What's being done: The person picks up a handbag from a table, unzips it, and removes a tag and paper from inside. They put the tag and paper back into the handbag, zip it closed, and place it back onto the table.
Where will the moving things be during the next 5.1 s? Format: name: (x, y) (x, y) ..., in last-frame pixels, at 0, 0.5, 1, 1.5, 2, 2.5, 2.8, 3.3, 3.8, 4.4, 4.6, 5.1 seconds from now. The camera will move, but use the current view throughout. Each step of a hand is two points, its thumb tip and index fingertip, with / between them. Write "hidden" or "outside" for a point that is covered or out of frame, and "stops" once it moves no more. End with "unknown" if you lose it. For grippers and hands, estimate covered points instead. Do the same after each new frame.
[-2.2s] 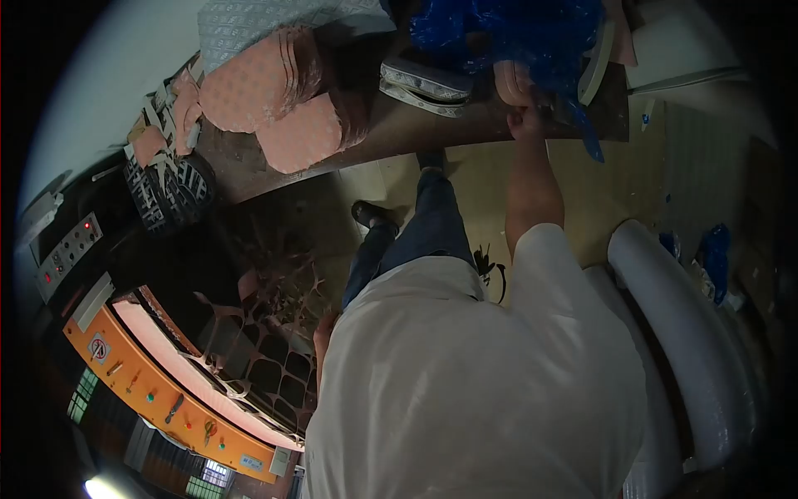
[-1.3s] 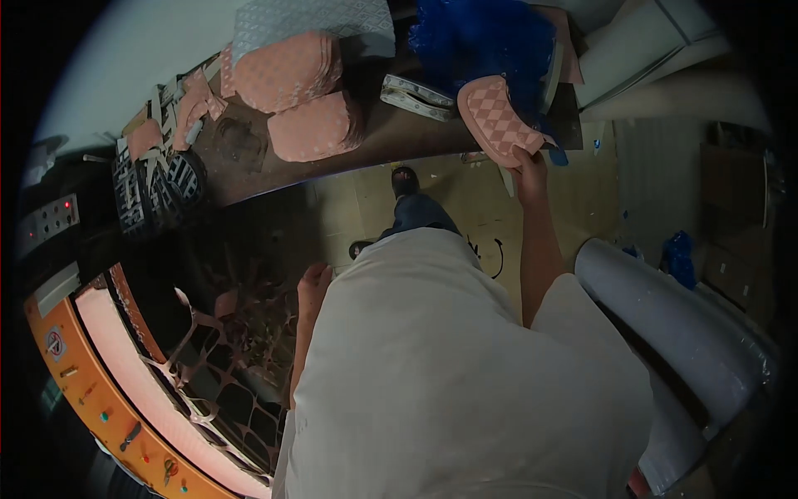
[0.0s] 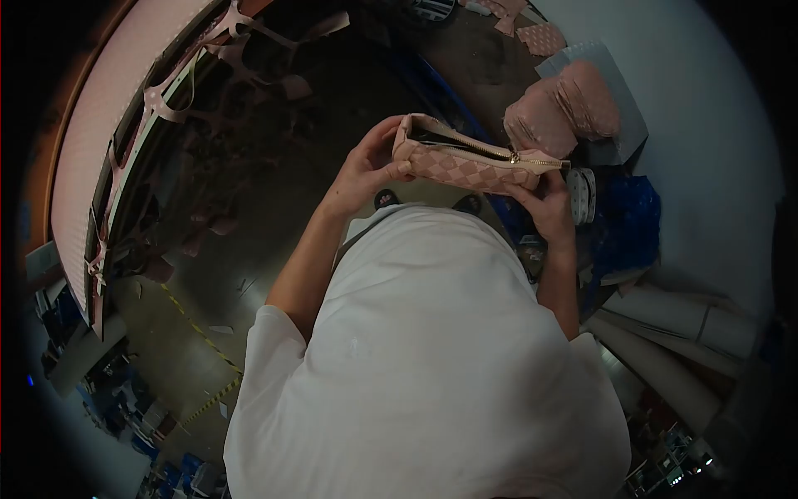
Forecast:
pink diamond-patterned handbag: (468, 160) (476, 154) (471, 154) (467, 161) (469, 161) (465, 163) (466, 163) (461, 164) (465, 166) (498, 152) (524, 139) (577, 125)
left hand: (414, 168)/(407, 120) (422, 187)/(419, 152) (420, 194)/(409, 167) (418, 204)/(406, 173) (416, 204)/(407, 171) (415, 203)/(405, 170) (417, 203)/(406, 171) (415, 211)/(402, 170) (424, 203)/(414, 166) (470, 189)/(442, 144) (500, 173)/(474, 130) (562, 163)/(567, 124)
right hand: (508, 184)/(521, 148) (513, 174)/(545, 143) (510, 178)/(525, 158) (505, 190)/(523, 161) (501, 189)/(515, 169) (499, 191)/(507, 180) (499, 195)/(519, 164) (498, 185)/(516, 159) (500, 194)/(524, 160) (522, 175)/(539, 137) (542, 161)/(546, 141) (625, 128)/(637, 127)

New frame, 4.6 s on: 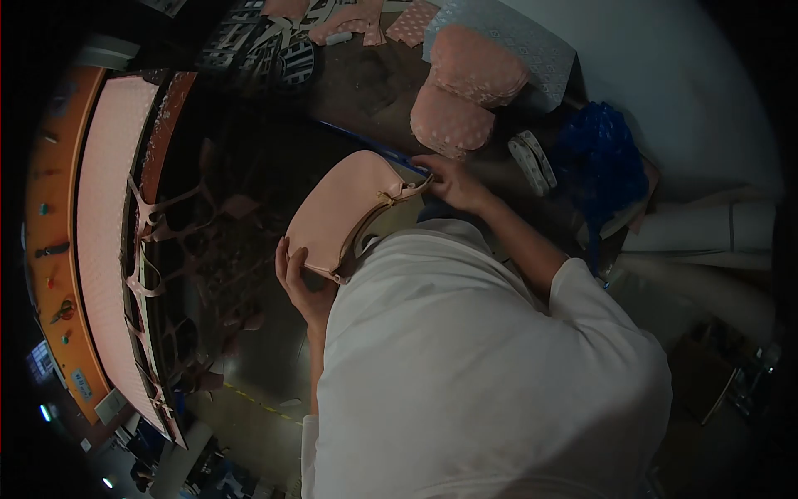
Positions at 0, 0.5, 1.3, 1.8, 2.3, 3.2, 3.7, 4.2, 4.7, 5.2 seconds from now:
pink diamond-patterned handbag: (344, 211) (394, 151) (431, 119) (424, 91) (417, 94) (417, 101) (424, 107) (421, 115) (415, 127) (409, 136)
left hand: (337, 257)/(286, 248) (397, 203)/(355, 182) (429, 167)/(392, 136) (428, 150)/(377, 122) (421, 145)/(363, 125) (420, 158)/(372, 137) (411, 158)/(375, 133) (406, 159)/(369, 134) (392, 164)/(349, 149) (368, 169)/(361, 159)
right hand: (418, 185)/(414, 160) (518, 70)/(532, 59) (518, 68)/(527, 57) (515, 66)/(524, 62) (519, 69)/(535, 58) (460, 107)/(454, 54) (460, 103)/(452, 55) (462, 110)/(449, 68) (453, 121)/(444, 95) (438, 96)/(432, 87)

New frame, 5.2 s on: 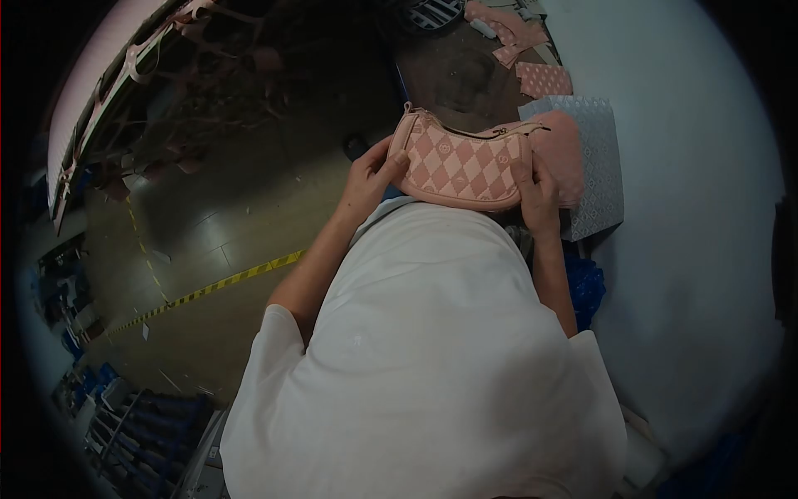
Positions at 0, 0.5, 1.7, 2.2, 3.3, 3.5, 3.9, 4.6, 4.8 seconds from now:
left hand: (403, 154)/(403, 137) (402, 158)/(398, 133) (394, 156)/(400, 136) (394, 152)/(397, 134) (385, 154)/(397, 143) (383, 155)/(393, 143) (383, 158)/(393, 143) (390, 162)/(393, 140) (407, 168)/(400, 137)
right hand: (513, 162)/(513, 148) (514, 164)/(516, 146) (534, 160)/(523, 141) (538, 164)/(517, 157) stops

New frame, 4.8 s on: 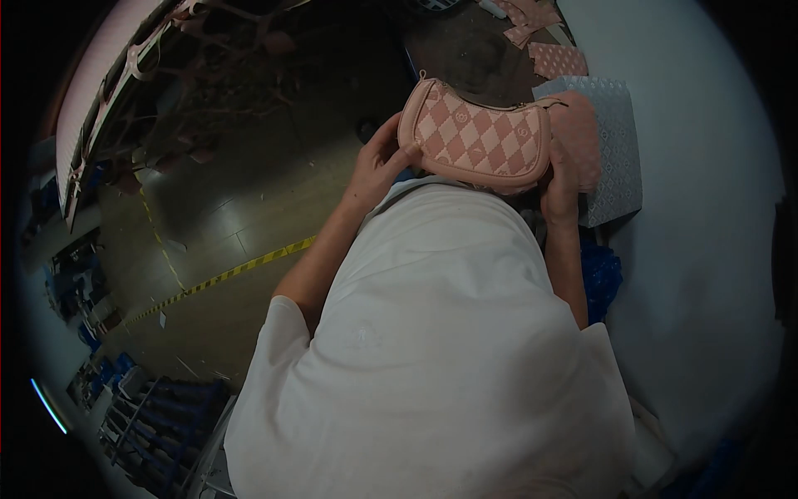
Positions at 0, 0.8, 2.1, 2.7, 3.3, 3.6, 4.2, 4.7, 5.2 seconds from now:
pink diamond-patterned handbag: (475, 140) (474, 141) (473, 143) (468, 146) (465, 149) (466, 146) (462, 147) stops
left hand: (415, 145)/(408, 114) (422, 147)/(411, 115) (419, 150)/(409, 116) (407, 157)/(402, 124) (401, 167)/(401, 141) (396, 154)/(397, 126) (396, 143)/(397, 113) (392, 147)/(394, 115) (390, 153)/(389, 113)
right hand: (557, 145)/(537, 127) (555, 142)/(538, 126) (554, 143)/(536, 130) (549, 144)/(531, 129) (548, 140)/(526, 131) (552, 152)/(532, 136) (541, 166)/(526, 147) (537, 168)/(528, 145) (531, 159)/(522, 140)

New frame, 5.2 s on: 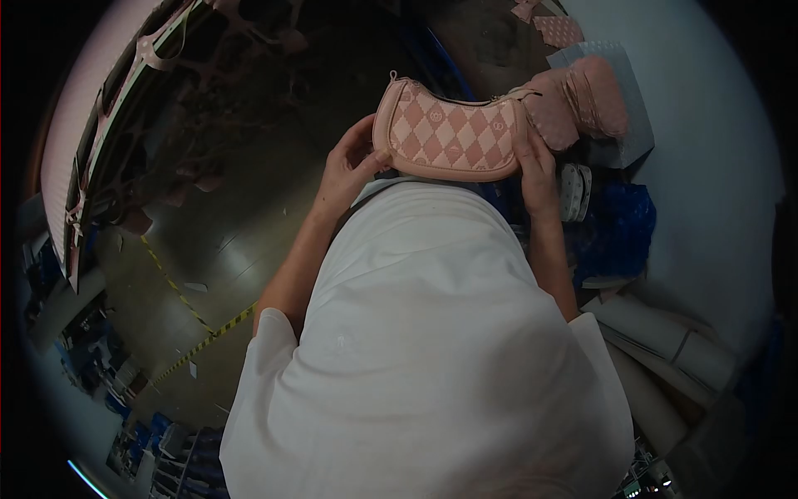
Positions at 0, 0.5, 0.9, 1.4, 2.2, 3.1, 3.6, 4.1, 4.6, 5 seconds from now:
pink diamond-patterned handbag: (449, 135) (447, 134) (445, 140) (429, 149) (449, 146) (469, 165) (475, 164) (471, 175) (469, 189) (475, 193)
left hand: (388, 151)/(380, 116) (389, 153)/(379, 110) (382, 151)/(377, 116) (374, 165)/(367, 117) (408, 142)/(393, 97) (402, 172)/(406, 122) (406, 179)/(412, 125) (390, 130)/(405, 111) (403, 115)/(422, 115) (413, 120)/(427, 120)
right hand: (520, 131)/(509, 117) (498, 127)/(502, 119) (504, 134)/(497, 132) (494, 154)/(473, 155) (494, 167)/(470, 161) (536, 179)/(540, 147) (541, 178)/(550, 145) (548, 164)/(544, 148) (553, 165)/(531, 158) (555, 171)/(531, 167)

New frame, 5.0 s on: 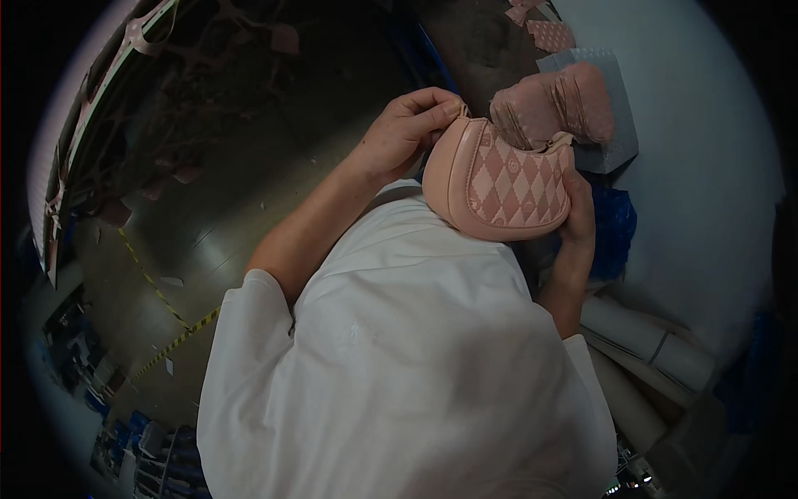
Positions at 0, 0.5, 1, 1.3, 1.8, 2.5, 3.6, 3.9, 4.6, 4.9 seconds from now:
pink diamond-patterned handbag: (499, 182) (507, 176) (521, 178) (519, 180) (522, 176) (520, 148) (512, 139) (514, 147) (504, 150) (517, 128)
left hand: (451, 103)/(463, 106) (435, 100)/(460, 101) (429, 100)/(461, 112) (420, 118)/(448, 121) (452, 187)/(458, 121) (445, 163)/(448, 113) (440, 157)/(447, 117) (450, 174)/(453, 127) (444, 176)/(449, 133) (450, 166)/(451, 128)
right hand: (571, 166)/(545, 160) (585, 172)/(576, 149) (590, 192)/(602, 152) (579, 201)/(607, 155) (577, 208)/(614, 159) (569, 208)/(620, 150) (548, 159)/(584, 130) (551, 155)/(593, 136) (554, 158)/(565, 156) (572, 168)/(603, 167)

